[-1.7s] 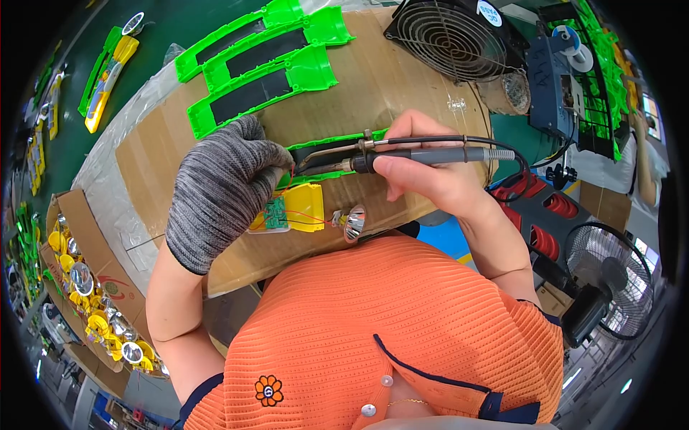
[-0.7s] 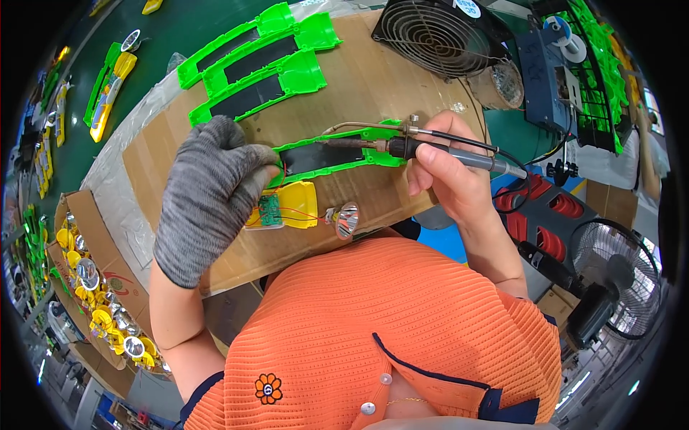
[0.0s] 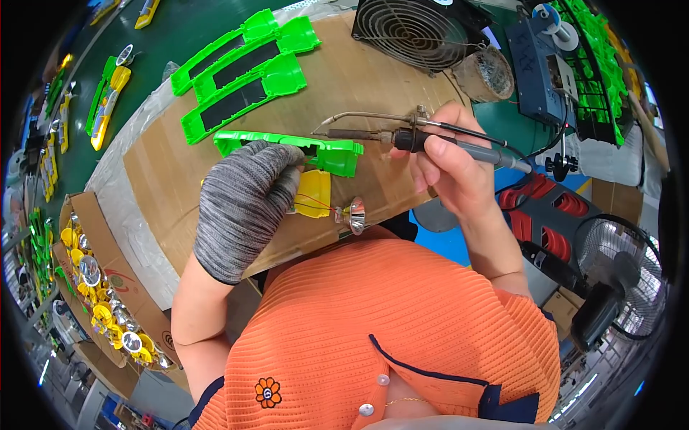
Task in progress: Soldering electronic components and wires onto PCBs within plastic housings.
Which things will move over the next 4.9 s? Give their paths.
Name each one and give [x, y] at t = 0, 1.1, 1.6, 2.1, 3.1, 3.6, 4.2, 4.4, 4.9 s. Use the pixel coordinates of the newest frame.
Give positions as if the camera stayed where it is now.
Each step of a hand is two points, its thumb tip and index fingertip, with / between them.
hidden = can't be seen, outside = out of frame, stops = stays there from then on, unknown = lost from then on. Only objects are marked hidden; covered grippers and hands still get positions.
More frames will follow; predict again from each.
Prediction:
soldering iron with solder feed tube: [424, 143] [405, 140] [393, 142] [417, 138] [416, 170] [400, 190] [389, 192] [386, 164] [316, 142]
green housing half with black panel: [293, 149] [305, 151] [306, 149] [307, 152] [269, 143] [269, 143] [269, 143] [269, 143] [264, 146]
yellow housing with circuit board and reflector: [305, 195] [307, 193] [307, 193] [307, 193] [262, 191] stops
left hand: [294, 171]/[298, 161] [291, 167]/[293, 157] [291, 166]/[293, 154] [295, 164]/[295, 154] [203, 236]/[192, 237] [253, 219]/[250, 201] [259, 235]/[251, 216] [206, 199]/[209, 166] [218, 171]/[217, 158]
right hand: [438, 134]/[435, 131] [402, 141]/[408, 134] [389, 148]/[400, 139] [412, 138]/[415, 132] [421, 163]/[420, 153] [399, 190]/[408, 176] [385, 196]/[395, 182] [385, 167]/[394, 152] [305, 147]/[319, 135]

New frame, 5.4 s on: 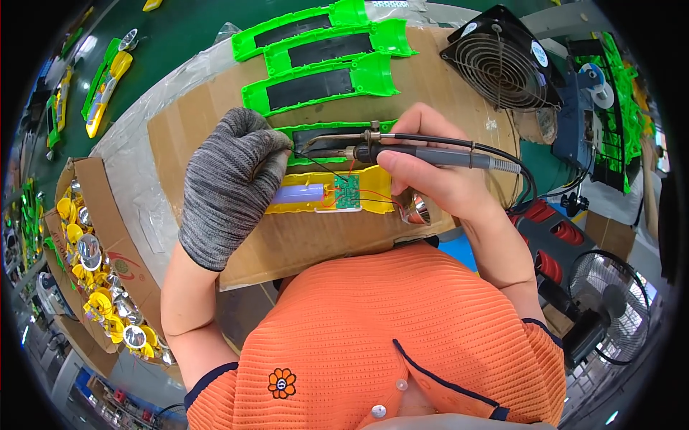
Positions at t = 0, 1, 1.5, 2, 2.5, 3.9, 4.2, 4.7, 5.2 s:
soldering iron with solder feed tube: [392, 155] [433, 144] [471, 183] [467, 207] [450, 214] [445, 209] [492, 168] [502, 164] [507, 165]
green housing half with black panel: [332, 143] [339, 143] [340, 140] [346, 138] [346, 138] [346, 138] [346, 138] [354, 170] outside
yellow housing with circuit board and reflector: [332, 192] [332, 192] [332, 192] [339, 189] [344, 187] [348, 188] [350, 188] [347, 200] outside
left hand: [279, 155]/[284, 145] [282, 154]/[285, 144] [284, 159]/[285, 144] [311, 218]/[320, 198] [330, 203]/[333, 193] [323, 202]/[330, 194] [322, 206]/[329, 195] [310, 197]/[342, 146] [221, 8]/outside
right hand: [385, 158]/[394, 149] [432, 142]/[441, 134] [475, 183]/[478, 170] [468, 210]/[475, 198] [447, 217]/[454, 205] [442, 213]/[449, 202] [496, 168]/[497, 158] [506, 164]/[507, 157] [511, 166]/[514, 163]

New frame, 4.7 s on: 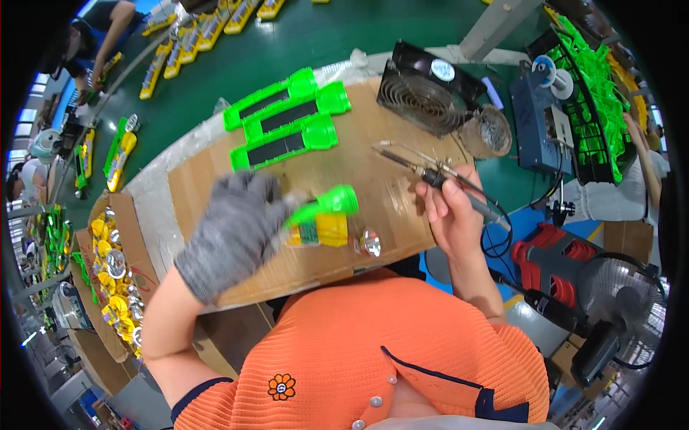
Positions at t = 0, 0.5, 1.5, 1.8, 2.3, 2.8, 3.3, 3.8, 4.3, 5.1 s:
soldering iron with solder feed tube: [445, 185] [451, 185] [455, 182] [455, 182] [448, 183] [378, 241] [351, 235] [347, 236] [368, 231] [416, 190]
green housing half with black panel: [310, 209] [227, 52] [175, 105] stops
yellow housing with circuit board and reflector: [304, 231] [225, 68] [180, 120] stops
yellow housing with circuit board and reflector: [154, 71] [154, 71] [153, 63] [139, 73] [274, 241] stops
left hand: [280, 231]/[299, 190] [216, 88]/[218, 47] [150, 79]/[144, 67] [137, 87]/[135, 88] [255, 251]/[264, 224] [270, 250]/[271, 241] [269, 243]/[269, 236] [268, 245]/[271, 238] [268, 247]/[271, 238] [306, 238]/[313, 215]
right hand: [447, 184]/[450, 178] [454, 184]/[458, 182] [462, 182]/[463, 183] [459, 183]/[459, 184] [455, 180]/[455, 179] [377, 242]/[384, 230] [347, 237]/[356, 228] [343, 238]/[352, 229] [364, 231]/[373, 223] [423, 184]/[421, 182]

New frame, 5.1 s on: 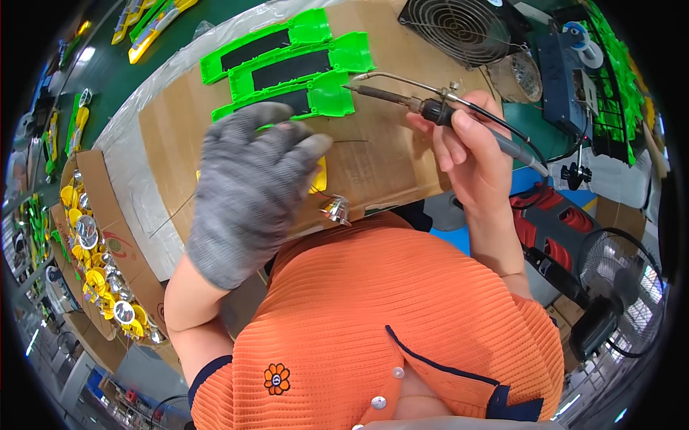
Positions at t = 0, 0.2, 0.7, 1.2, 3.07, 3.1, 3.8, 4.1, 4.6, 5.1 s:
soldering iron with solder feed tube: [452, 118] [441, 112] [393, 121] [385, 121] [437, 135] [435, 135] [422, 141] [445, 135] [436, 143] [445, 141]
green housing half with black panel: [289, 103] [285, 100] [321, 126] [325, 129] [334, 123] [332, 123] [320, 126] [334, 121] [317, 121] [316, 126]
left hand: [310, 171]/[322, 140] [331, 175]/[344, 138] [259, 143]/[259, 136] [266, 132]/[272, 122] [283, 159]/[288, 142] [285, 159]/[291, 143] [319, 158]/[315, 148] [330, 132]/[315, 121] [307, 172]/[309, 155] [315, 144]/[314, 131]
right hand: [461, 113]/[458, 110] [449, 107]/[447, 101] [387, 122]/[395, 111] [383, 119]/[388, 115] [440, 133]/[442, 125] [439, 134]/[441, 124] [425, 139]/[425, 131] [450, 134]/[448, 124] [442, 140]/[442, 132] [448, 139]/[451, 129]

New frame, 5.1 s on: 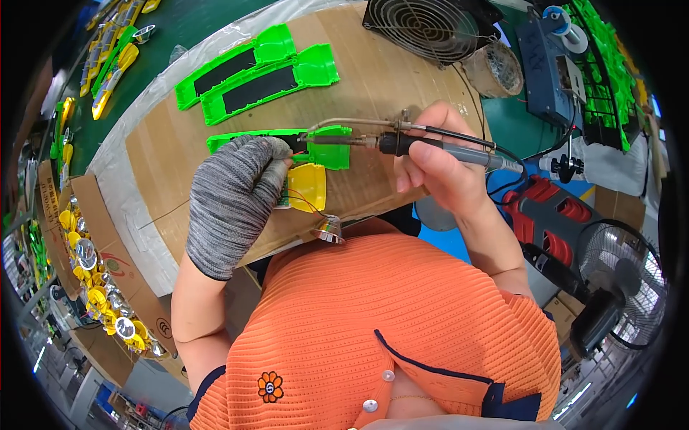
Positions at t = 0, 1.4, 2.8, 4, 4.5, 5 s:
soldering iron with solder feed tube: [413, 147] [408, 135] [433, 126] [376, 192] [369, 193] [370, 192]
green housing half with black panel: [284, 144] [301, 141] [265, 127] stops
yellow housing with circuit board and reflector: [293, 189] [306, 186] [306, 186] [271, 174] stops
left hand: [285, 162]/[283, 149] [285, 152]/[283, 146] [354, 223]/[382, 202] [256, 193]/[258, 184] stops
right hand: [416, 145]/[420, 134] [408, 136]/[410, 125] [438, 124]/[440, 123] [369, 195]/[382, 181] [361, 199]/[373, 184] [362, 199]/[374, 184]

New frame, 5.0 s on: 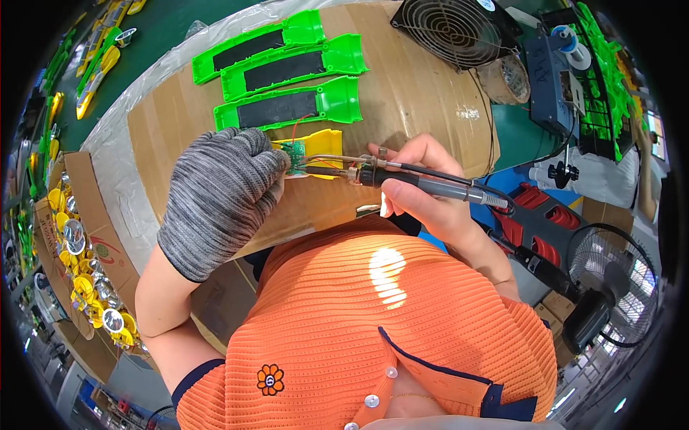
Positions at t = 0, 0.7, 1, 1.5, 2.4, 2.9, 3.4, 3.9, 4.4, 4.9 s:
soldering iron with solder feed tube: [394, 181] [451, 119] [461, 118] [462, 117] [466, 118] [468, 120] [445, 97] [438, 179] [367, 178] [359, 178]
green housing half with black panel: [286, 109] [289, 105] [292, 141] [191, 5] [163, 0] [163, 0] [163, 0] [163, 0] [163, 0] hidden
yellow housing with circuit board and reflector: [291, 157] [280, 158] [283, 167] [199, 13] [152, 29] stops
yellow housing with circuit board and reflector: hidden hidden hidden hidden [110, 8] hidden [223, 156] [261, 182] stops
left hand: [270, 177]/[275, 165] [247, 127]/[265, 93] [244, 179]/[258, 135] [167, 46]/[166, 13] [122, 7]/[121, 11] [98, 25]/[90, 26] [187, 190]/[184, 150] [246, 192]/[252, 176] [253, 191]/[250, 183] [253, 190]/[251, 182]
right hand: [386, 186]/[398, 173] [450, 118]/[455, 114] [465, 117]/[469, 117] [468, 117]/[471, 119] [476, 117]/[475, 121] [479, 117]/[475, 121] [453, 96]/[452, 93] [437, 184]/[447, 166] [362, 182]/[373, 170] [353, 184]/[361, 171]

